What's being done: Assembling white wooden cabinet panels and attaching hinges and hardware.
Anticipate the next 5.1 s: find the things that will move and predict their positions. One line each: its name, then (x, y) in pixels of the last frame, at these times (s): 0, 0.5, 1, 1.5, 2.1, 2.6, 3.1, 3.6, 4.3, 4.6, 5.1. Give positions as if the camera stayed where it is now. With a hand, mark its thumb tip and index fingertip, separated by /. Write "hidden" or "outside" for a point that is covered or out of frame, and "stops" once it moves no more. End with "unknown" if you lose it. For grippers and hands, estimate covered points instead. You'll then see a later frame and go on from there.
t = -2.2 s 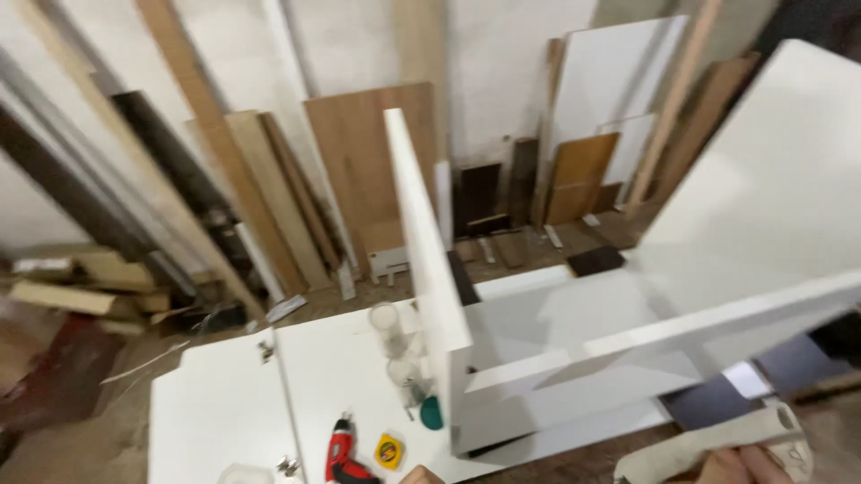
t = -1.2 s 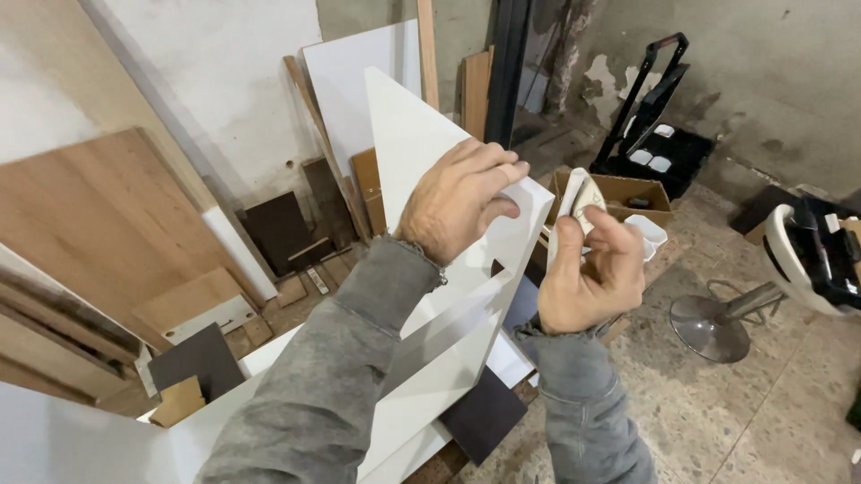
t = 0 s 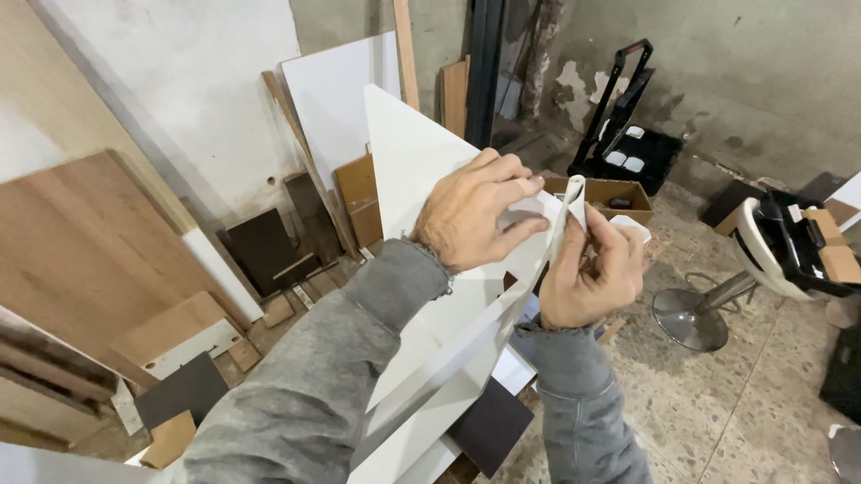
folded strip of pale sandpaper: (565, 222) (567, 214) (571, 211) (581, 215) (583, 222) (584, 225) (586, 212) (573, 227) (576, 217) (587, 229) (572, 216)
left hand: (542, 227)/(542, 181) (564, 212)/(561, 204) (568, 213)/(558, 214) (578, 219)/(567, 224) (541, 220)/(553, 190) (543, 219)/(556, 190) (543, 218)/(557, 191) (533, 214)/(552, 186) (540, 219)/(554, 191) (536, 218)/(552, 190) (533, 222)/(549, 194)
right hand: (578, 215)/(588, 209) (574, 218)/(586, 207) (563, 227)/(583, 211) (578, 232)/(588, 228) (581, 237)/(590, 229) (577, 237)/(588, 232) (581, 230)/(593, 223) (567, 239)/(578, 231) (576, 234)/(591, 227) (570, 245)/(585, 239) (567, 238)/(581, 231)

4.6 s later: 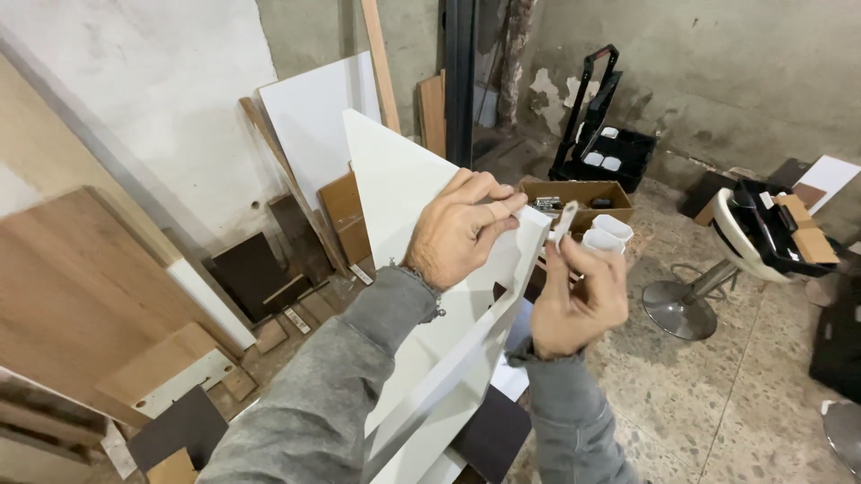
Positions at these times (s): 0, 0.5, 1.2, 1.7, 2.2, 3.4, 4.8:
folded strip of pale sandpaper: (560, 231) (545, 220) (546, 264) (539, 249) (563, 310) (599, 222) (628, 227)
left hand: (510, 224)/(523, 197) (508, 228)/(519, 200) (504, 228)/(519, 199) (493, 233)/(509, 205) (498, 233)/(510, 194) (570, 206)/(584, 172) (649, 214)/(638, 208)
right hand: (546, 247)/(559, 241) (543, 240)/(554, 233) (538, 270)/(548, 264) (531, 267)/(543, 262) (561, 318)/(570, 312) (601, 235)/(608, 225) (614, 233)/(610, 234)

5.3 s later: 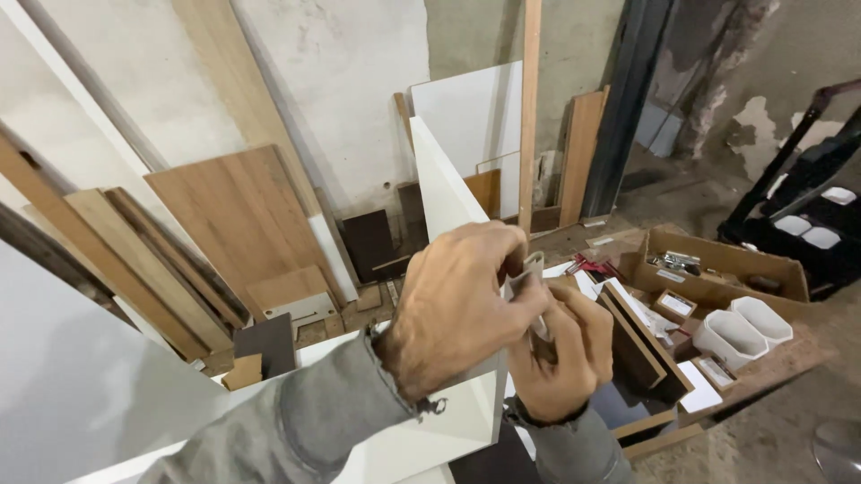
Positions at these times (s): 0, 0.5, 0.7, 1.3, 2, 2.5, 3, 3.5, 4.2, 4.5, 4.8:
folded strip of pale sandpaper: (527, 285) (484, 259) (479, 297) (485, 281) (515, 270) (511, 278) (501, 292) (510, 292) (488, 300) (484, 312) (492, 281)
left hand: (535, 275)/(510, 273) (467, 256)/(455, 252) (484, 252)/(464, 236) (490, 246)/(470, 246) (481, 258)/(490, 248) (481, 255)/(487, 248) (479, 259)/(486, 247) (473, 262)/(480, 253) (466, 257)/(474, 250) (466, 262)/(473, 255) (458, 257)/(465, 250)
right hand: (525, 301)/(546, 287) (479, 284)/(487, 281) (482, 282)/(491, 282) (487, 286)/(497, 282) (512, 285)/(521, 283) (501, 285)/(508, 280) (500, 300)/(504, 297) (508, 304)/(511, 303) (480, 312)/(486, 306) (484, 329)/(489, 326) (486, 297)/(489, 292)

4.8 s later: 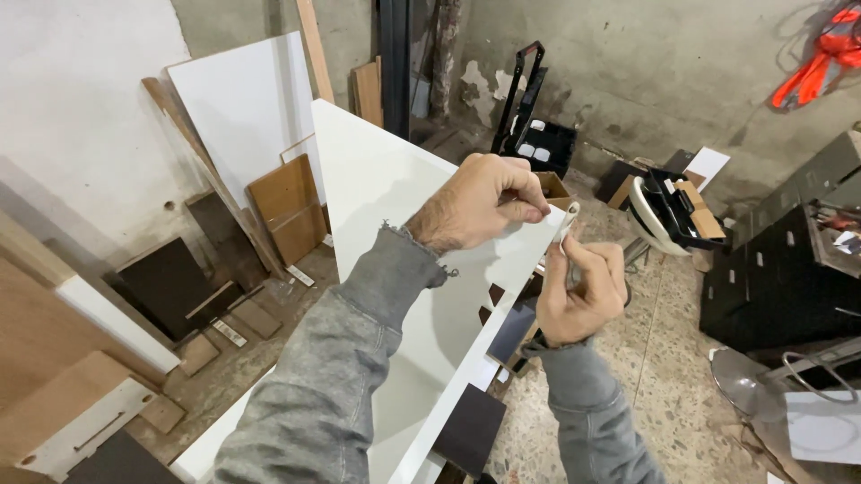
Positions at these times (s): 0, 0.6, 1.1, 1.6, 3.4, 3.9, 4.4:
folded strip of pale sandpaper: (562, 231) (566, 243) (555, 265) (553, 255) (575, 280) (575, 304) (575, 333)
left hand: (537, 219)/(541, 211) (531, 222)/(534, 212) (508, 226)/(509, 215) (495, 252)/(492, 231) (493, 349)/(482, 348) unknown
right hand: (559, 246)/(567, 241) (558, 258)/(568, 250) (554, 281)/(564, 271) (555, 268)/(562, 262) (529, 327)/(503, 286) (444, 235)/(439, 225) (523, 271)/(511, 266)

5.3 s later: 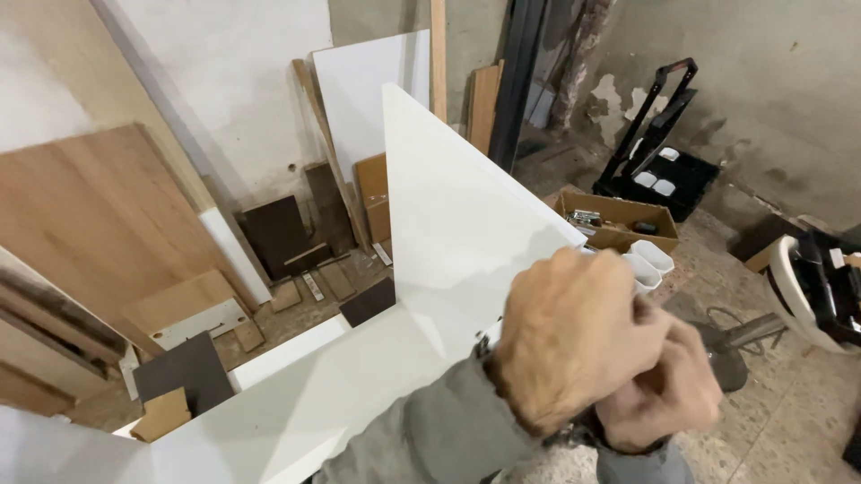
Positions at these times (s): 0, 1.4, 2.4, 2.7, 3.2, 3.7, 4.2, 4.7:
folded strip of pale sandpaper: hidden (668, 277) (663, 278) (671, 272) (677, 274) (682, 251) (658, 268) (640, 290)
left hand: (649, 303)/(614, 316) (629, 266)/(630, 235) (632, 261)/(637, 231) (631, 262)/(635, 232) (627, 263)/(632, 233) (627, 261)/(629, 230) (625, 255)/(628, 226) (621, 256)/(625, 228)
right hand: (615, 322)/(639, 316) (669, 285)/(695, 266) (663, 286)/(677, 275) (661, 282)/(674, 270) (681, 283)/(692, 266) (675, 273)/(686, 253) (656, 291)/(666, 271) (644, 305)/(657, 293)

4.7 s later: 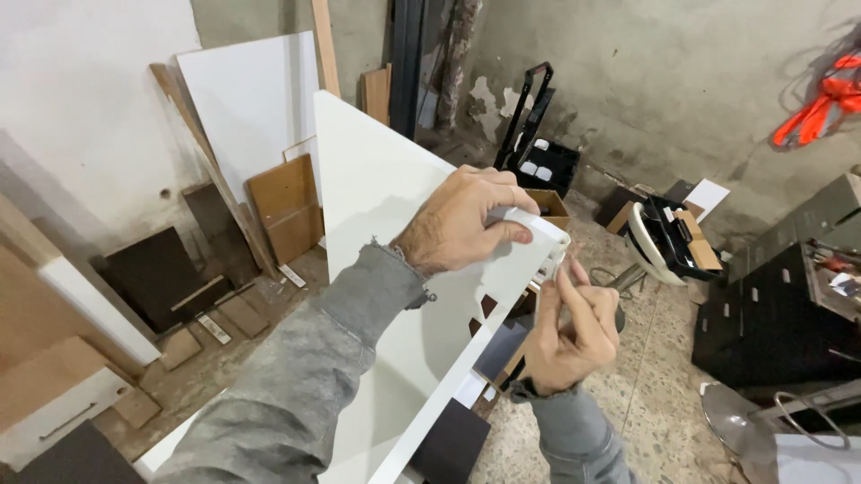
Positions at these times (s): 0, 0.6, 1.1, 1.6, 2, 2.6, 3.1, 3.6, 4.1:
folded strip of pale sandpaper: (552, 266) (570, 235) (556, 259) (545, 279) (546, 276) (553, 246) (551, 260) (512, 292) (536, 339)
left hand: (531, 239)/(530, 214) (538, 245)/(537, 218) (526, 249)/(529, 220) (523, 254)/(527, 226) (519, 258)/(523, 229) (518, 259)/(524, 229) (517, 259)/(522, 230) (516, 259)/(522, 230) (502, 263)/(510, 226)
right hand: (557, 278)/(565, 266) (567, 252)/(576, 240) (551, 266)/(555, 255) (548, 284)/(555, 274) (547, 282)/(555, 273) (553, 261)/(562, 250) (550, 269)/(557, 256) (530, 299)/(537, 294) (564, 301)/(563, 285)

